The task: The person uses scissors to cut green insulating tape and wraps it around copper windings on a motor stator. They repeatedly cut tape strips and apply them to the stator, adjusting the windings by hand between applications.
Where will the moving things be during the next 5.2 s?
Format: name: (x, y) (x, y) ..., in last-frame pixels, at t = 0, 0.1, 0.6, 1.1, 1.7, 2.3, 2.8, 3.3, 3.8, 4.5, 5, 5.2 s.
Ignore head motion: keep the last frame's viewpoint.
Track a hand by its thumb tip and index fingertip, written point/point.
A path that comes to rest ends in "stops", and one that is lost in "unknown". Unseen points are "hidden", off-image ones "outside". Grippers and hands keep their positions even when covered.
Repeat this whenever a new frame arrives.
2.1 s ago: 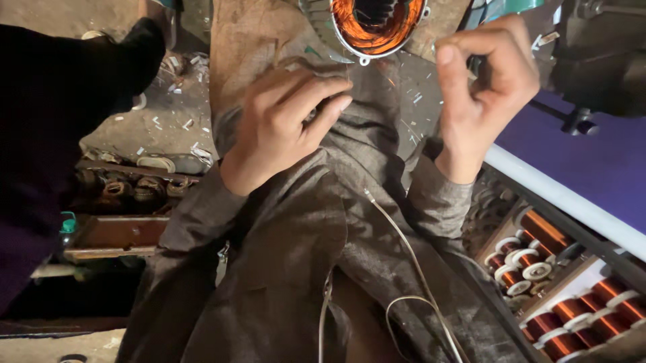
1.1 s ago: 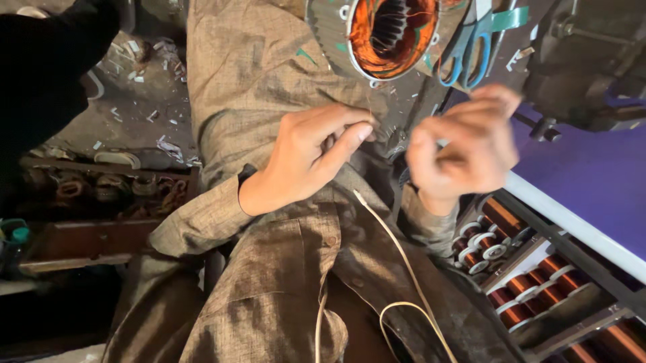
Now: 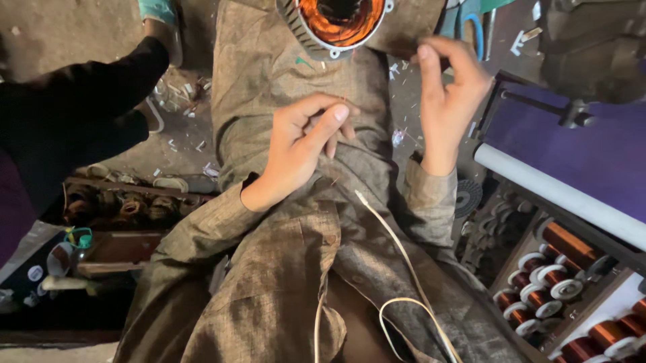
thin copper wire: (345, 99) (348, 96) (340, 98) (350, 74) (359, 63) (358, 61) (373, 59) (364, 53) (365, 60) (362, 56) (355, 59) (351, 53)
left hand: (343, 109)/(356, 113) (347, 112)/(359, 113) (358, 125)/(354, 112) (343, 71)/(348, 64) (342, 89)/(355, 55) (344, 70)/(350, 52) (354, 72)/(359, 62) (341, 70)/(361, 55) (353, 69)/(357, 57) (353, 92)/(359, 53) (347, 85)/(352, 61) (353, 103)/(345, 57)
right hand: (425, 45)/(429, 38) (428, 78)/(442, 68) (343, 86)/(351, 81) (362, 90)/(364, 88) (365, 76)/(371, 77) (358, 70)/(367, 70) (388, 51)/(404, 44) (377, 58)/(380, 52) (370, 61)/(380, 59) (357, 70)/(374, 58) (365, 74)/(373, 65) (354, 77)/(365, 69)

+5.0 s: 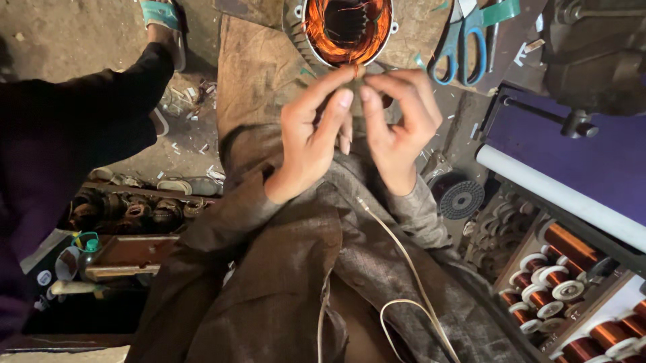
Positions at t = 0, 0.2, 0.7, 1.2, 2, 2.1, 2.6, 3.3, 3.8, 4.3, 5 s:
motor stator with copper windings: (343, 28) (343, 28) (343, 28) (344, 40) stops
thin copper wire: (356, 72) (352, 66) (352, 77) (352, 77) (350, 94) (346, 96) (348, 95) (365, 91) (351, 97) (366, 101) (372, 120)
left hand: (348, 97)/(353, 73) (354, 115)/(346, 70) (338, 114)/(318, 88) (352, 128)/(297, 67) (349, 114)/(346, 96) (347, 114)/(347, 101) (352, 112)/(357, 106) (358, 110)/(363, 95) (365, 128)/(365, 114) (360, 129)/(365, 109) (363, 141)/(369, 133)
right hand: (366, 86)/(374, 78) (355, 89)/(366, 82) (410, 83)/(415, 72) (428, 75)/(399, 20) (384, 65)/(393, 65) (378, 66)/(390, 67) (382, 46)/(395, 51) (416, 24)/(420, 29) (361, 75)/(370, 81) (433, 26)/(427, 48) (355, 83)/(358, 82)

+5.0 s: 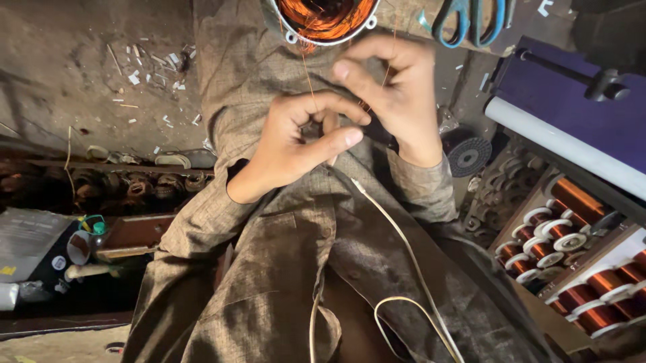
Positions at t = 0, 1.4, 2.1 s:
thin copper wire: (363, 107) (343, 91) (369, 104)
left hand: (355, 134)/(362, 122) (319, 116)/(324, 108) (352, 127)/(346, 126)
right hand: (342, 63)/(345, 61) (359, 80)/(360, 74) (337, 90)/(337, 68)

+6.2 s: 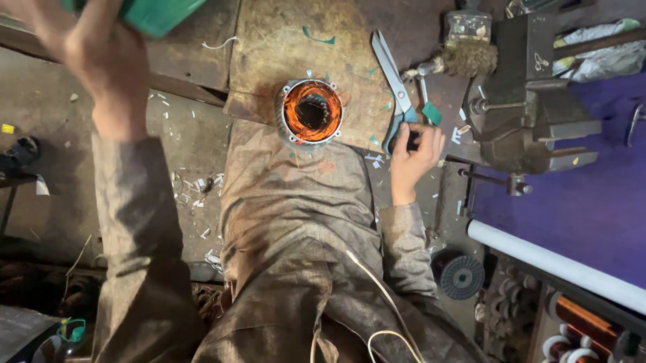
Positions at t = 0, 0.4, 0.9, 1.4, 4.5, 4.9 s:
blue-handled scissors: (403, 107) (391, 109) (386, 117) (392, 128) (375, 128) (389, 130)
green insulating sheet: (156, 12) (234, 63) (231, 72) hidden (171, 90) (171, 90)
left hand: (110, 8)/outside (158, 164)/(154, 133) (144, 147)/(136, 153) unknown
right hand: (404, 123)/(410, 130) (389, 145)/(399, 130) (389, 150)/(402, 135) (389, 155)/(399, 144) (382, 153)/(385, 142) (392, 171)/(372, 161)

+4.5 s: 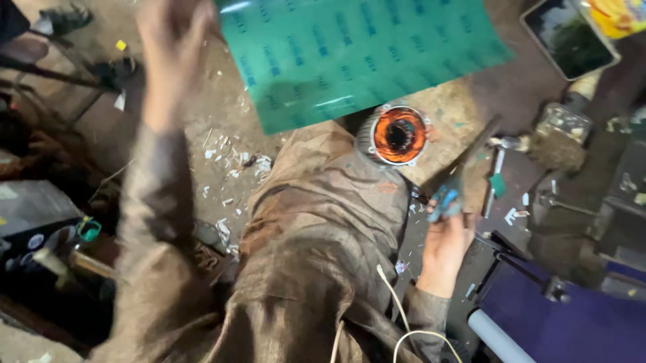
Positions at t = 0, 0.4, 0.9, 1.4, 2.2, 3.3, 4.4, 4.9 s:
blue-handled scissors: (456, 182) (480, 190) (359, 213) (360, 212) (352, 201) (344, 192) (341, 183) (341, 181)
green insulating sheet: (358, 55) (358, 55) (348, 91) (338, 103) (346, 103) (345, 99) (342, 91) (340, 95)
right hand: (452, 206)/(459, 198) (467, 226)/(445, 208) (363, 244)/(358, 243) (360, 241)/(361, 237) (351, 230)/(356, 229) (343, 217)/(350, 215) (344, 212)/(346, 209) (346, 211)/(347, 208)

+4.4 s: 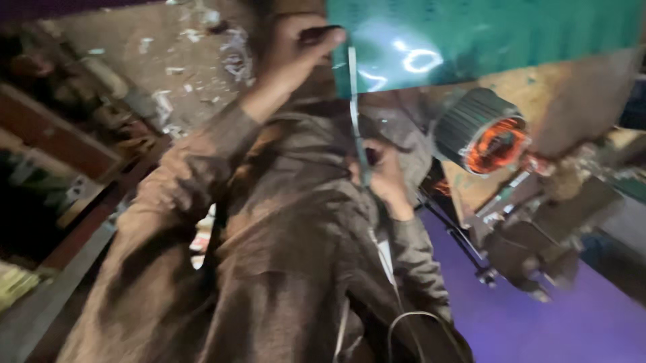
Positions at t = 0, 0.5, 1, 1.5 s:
blue-handled scissors: (356, 126) (356, 123) (358, 117) (357, 108)
left hand: (344, 33)/(343, 30) (340, 38)/(340, 36) (340, 30)/(342, 28) (335, 22)/(335, 22)
right hand: (347, 161)/(351, 158) (349, 160)/(352, 157) (347, 148)/(353, 149) (351, 141)/(350, 129)

